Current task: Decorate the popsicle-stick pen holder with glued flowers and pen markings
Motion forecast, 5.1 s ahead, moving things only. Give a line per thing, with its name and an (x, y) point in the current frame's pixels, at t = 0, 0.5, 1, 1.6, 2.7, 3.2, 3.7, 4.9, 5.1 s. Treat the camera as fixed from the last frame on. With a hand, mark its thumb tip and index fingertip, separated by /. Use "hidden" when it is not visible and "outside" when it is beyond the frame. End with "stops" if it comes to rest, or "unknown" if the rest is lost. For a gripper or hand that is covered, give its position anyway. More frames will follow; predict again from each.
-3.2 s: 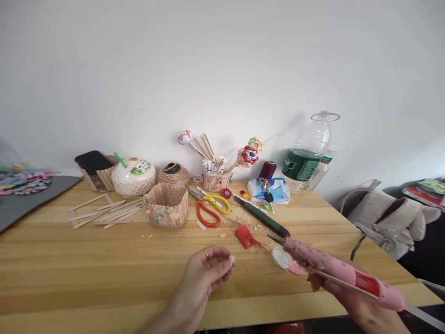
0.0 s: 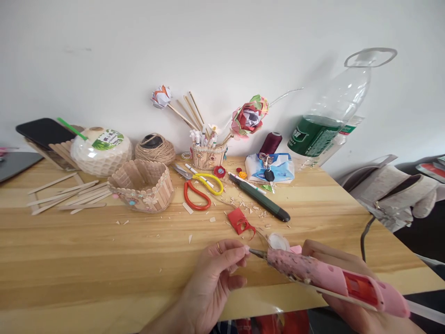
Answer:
pink hot glue gun: (330, 279) (377, 289) (341, 238) (324, 213) stops
popsicle-stick pen holder: (142, 186) (142, 186) (142, 186) (142, 186) (148, 208) (152, 206) stops
small pink bead: (247, 249) (246, 248) (227, 252) (139, 263) (108, 195) (128, 188) (131, 187) (133, 191) (135, 191)
left hand: (246, 250)/(242, 248) (246, 250)/(241, 246) (229, 254)/(223, 249) (134, 267)/(136, 259) (103, 199)/(105, 198) (122, 190)/(129, 189) (124, 190)/(132, 189) (123, 193)/(136, 192) (123, 196)/(138, 193)
right hand: (313, 281)/(270, 260) (327, 279)/(301, 257) unknown

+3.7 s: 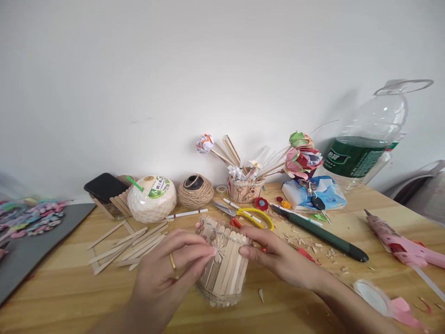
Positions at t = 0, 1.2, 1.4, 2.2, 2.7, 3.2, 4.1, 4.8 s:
small pink bead: (215, 250) (217, 254) (218, 255) (227, 259) hidden hidden hidden hidden
left hand: (207, 254)/(218, 254) (206, 258)/(223, 256) (205, 261)/(225, 258) (215, 269)/(216, 249) (215, 270)/(216, 256) (215, 272)/(220, 258) (216, 275)/(212, 261) (215, 276)/(209, 260)
right hand: (237, 250)/(232, 251) (238, 252)/(234, 256) (238, 252)/(233, 254) (236, 263)/(226, 220) (226, 264)/(221, 229) (224, 264)/(224, 235) (226, 261)/(223, 238) (226, 259)/(225, 239)

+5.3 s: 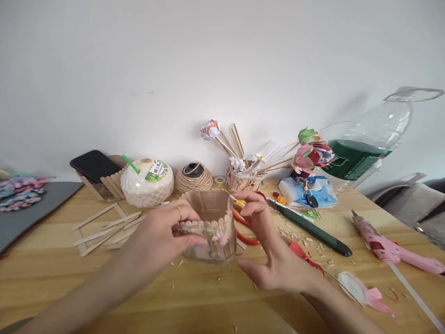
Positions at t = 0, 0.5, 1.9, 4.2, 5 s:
popsicle-stick pen holder: (208, 226) (215, 245) (221, 264) (218, 269) (221, 239)
small pink bead: (223, 240) (227, 246) (227, 253) (232, 270) (245, 229)
left hand: (204, 234)/(197, 232) (211, 246)/(201, 241) (221, 255)/(206, 248) (207, 239)/(224, 239) (206, 266)/(214, 230)
right hand: (234, 258)/(237, 223) (235, 255)/(239, 215) (242, 264)/(236, 242) (227, 296)/(242, 223) (226, 282)/(254, 196)

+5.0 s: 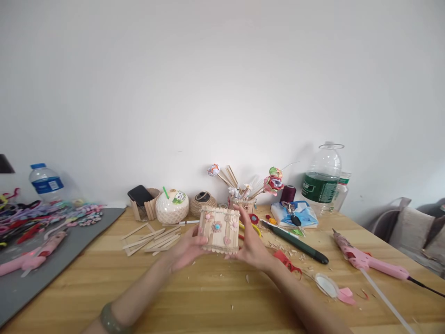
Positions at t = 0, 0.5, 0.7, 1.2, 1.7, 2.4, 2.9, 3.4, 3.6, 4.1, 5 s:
popsicle-stick pen holder: (220, 230) (213, 228) (213, 232) (212, 237) (210, 238) (210, 237) (211, 238) (210, 235) stops
left hand: (211, 238)/(216, 226) (205, 234)/(208, 225) (204, 237)/(208, 229) (203, 251)/(207, 227) (203, 240)/(208, 231) stops
right hand: (223, 260)/(238, 206) (231, 215)/(228, 213) (227, 218)/(226, 217) (226, 223)/(225, 220) (224, 226)/(223, 221) (224, 226)/(222, 221) (225, 227)/(223, 222) (223, 224)/(223, 218) (223, 224)/(222, 216) (223, 224)/(221, 218) (226, 218)/(226, 212)

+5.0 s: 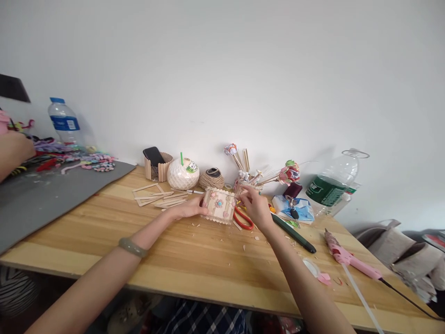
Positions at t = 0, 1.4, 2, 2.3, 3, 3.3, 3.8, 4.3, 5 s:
popsicle-stick pen holder: (219, 205) (219, 205) (221, 208) (218, 211) (222, 226) stops
small pink bead: hidden hidden hidden (231, 207) (229, 227) (228, 225) stops
left hand: (213, 208)/(218, 201) (215, 208)/(218, 199) (214, 209)/(218, 203) (207, 219)/(218, 204) (226, 220)/(231, 215) (224, 217)/(228, 214) (224, 217)/(227, 216) (224, 215)/(226, 215) (225, 213)/(227, 213)
right hand: (237, 195)/(237, 190) (231, 197)/(236, 195) (254, 183)/(255, 186) (232, 202)/(231, 196) (229, 199)/(227, 195) (229, 198)/(227, 195) unknown

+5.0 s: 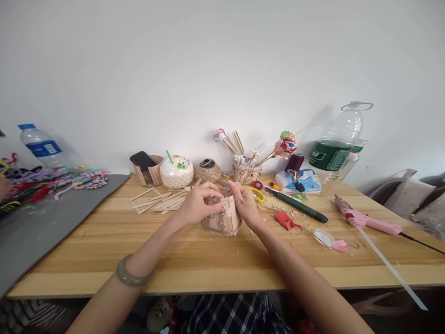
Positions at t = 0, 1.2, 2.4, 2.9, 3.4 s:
left hand: (222, 203)/(225, 203) (220, 204)/(223, 203) (219, 191)/(215, 197) stops

